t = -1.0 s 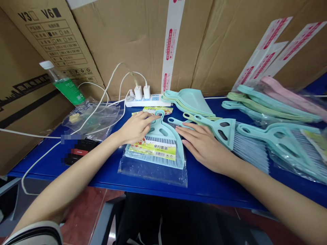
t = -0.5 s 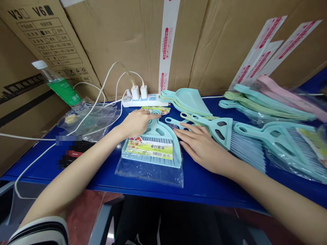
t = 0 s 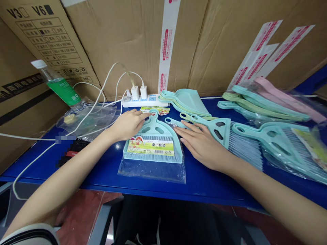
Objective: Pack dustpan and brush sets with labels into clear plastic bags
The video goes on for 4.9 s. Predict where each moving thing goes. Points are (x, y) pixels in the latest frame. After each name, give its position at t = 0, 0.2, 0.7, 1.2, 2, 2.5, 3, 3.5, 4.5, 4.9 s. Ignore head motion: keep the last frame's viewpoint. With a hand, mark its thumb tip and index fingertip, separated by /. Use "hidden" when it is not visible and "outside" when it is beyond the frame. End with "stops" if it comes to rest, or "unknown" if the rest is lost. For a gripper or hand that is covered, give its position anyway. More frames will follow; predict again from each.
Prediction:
left hand: (143, 120)/(151, 115) (138, 125)/(142, 118) (142, 157)/(138, 158) (140, 159)/(139, 164) (122, 182)/(128, 173) (127, 175)/(125, 174) (128, 170)/(127, 171) (129, 156)/(126, 159) (127, 153)/(128, 155) (128, 153)/(130, 156)
right hand: (181, 137)/(168, 130) (184, 137)/(168, 130) (179, 142)/(168, 136) (174, 155)/(170, 160) (175, 163)/(177, 167) (176, 160)/(179, 167) (177, 160)/(182, 168) (177, 160)/(182, 169) (177, 194)/(170, 160) (172, 168)/(161, 155)

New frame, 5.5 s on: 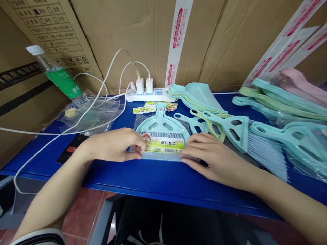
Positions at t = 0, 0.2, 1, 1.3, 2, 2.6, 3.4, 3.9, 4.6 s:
right hand: (183, 156)/(179, 161) (183, 156)/(181, 163) (182, 154)/(182, 161) (182, 155)/(183, 163) (179, 161)/(187, 169) (181, 156)/(187, 165) (179, 169)/(191, 171) (173, 165)/(187, 170) (175, 162)/(173, 162)

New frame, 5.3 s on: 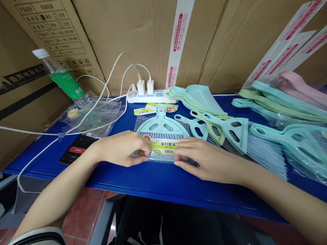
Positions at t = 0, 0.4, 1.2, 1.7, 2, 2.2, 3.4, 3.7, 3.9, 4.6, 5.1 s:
left hand: (145, 158)/(141, 164) (145, 155)/(141, 163) (147, 150)/(143, 156) (146, 147)/(142, 153) (143, 152)/(142, 153) (145, 150)/(141, 153) (143, 145)/(143, 149) (143, 145)/(143, 148) (141, 146)/(146, 145) (137, 149)/(146, 144) (137, 146)/(146, 143)
right hand: (174, 161)/(183, 169) (174, 157)/(182, 166) (176, 152)/(175, 158) (176, 151)/(171, 152) (176, 152)/(167, 149) (176, 152)/(167, 149) (179, 148)/(166, 145) (180, 147)/(166, 144) (179, 147)/(166, 144) stops

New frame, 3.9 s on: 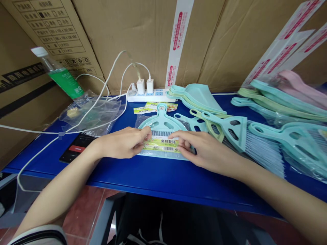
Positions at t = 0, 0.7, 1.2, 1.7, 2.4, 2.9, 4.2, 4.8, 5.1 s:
left hand: (141, 145)/(146, 144) (137, 147)/(146, 142) (137, 144)/(146, 141) (137, 143)/(150, 149) (138, 144)/(160, 145) stops
right hand: (179, 146)/(166, 142) (180, 145)/(165, 143) (179, 146)/(163, 143) (179, 148)/(162, 149) (179, 147)/(161, 147) (179, 148)/(163, 147) (179, 148)/(163, 149) (178, 146)/(165, 147) (180, 147)/(166, 149)

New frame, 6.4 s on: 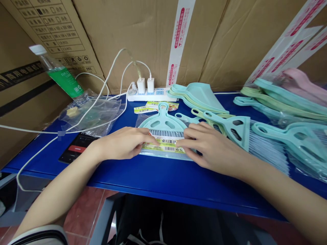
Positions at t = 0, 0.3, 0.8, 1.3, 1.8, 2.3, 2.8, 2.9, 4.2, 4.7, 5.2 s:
right hand: (182, 143)/(180, 151) (184, 142)/(183, 151) (188, 141)/(190, 152) (188, 139)/(193, 151) (191, 136)/(193, 147) (186, 143)/(177, 149) (187, 143)/(180, 151) (187, 143)/(181, 150) (189, 142)/(190, 153) (189, 141)/(192, 153) (189, 142)/(186, 152)

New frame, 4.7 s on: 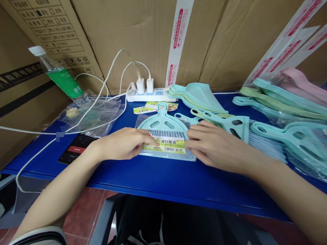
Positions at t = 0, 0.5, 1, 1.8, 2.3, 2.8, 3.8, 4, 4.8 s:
right hand: (188, 141)/(192, 153) (188, 142)/(186, 152) (188, 139)/(181, 147) (181, 147)/(171, 149) (180, 148)/(170, 148) (180, 147)/(173, 151) stops

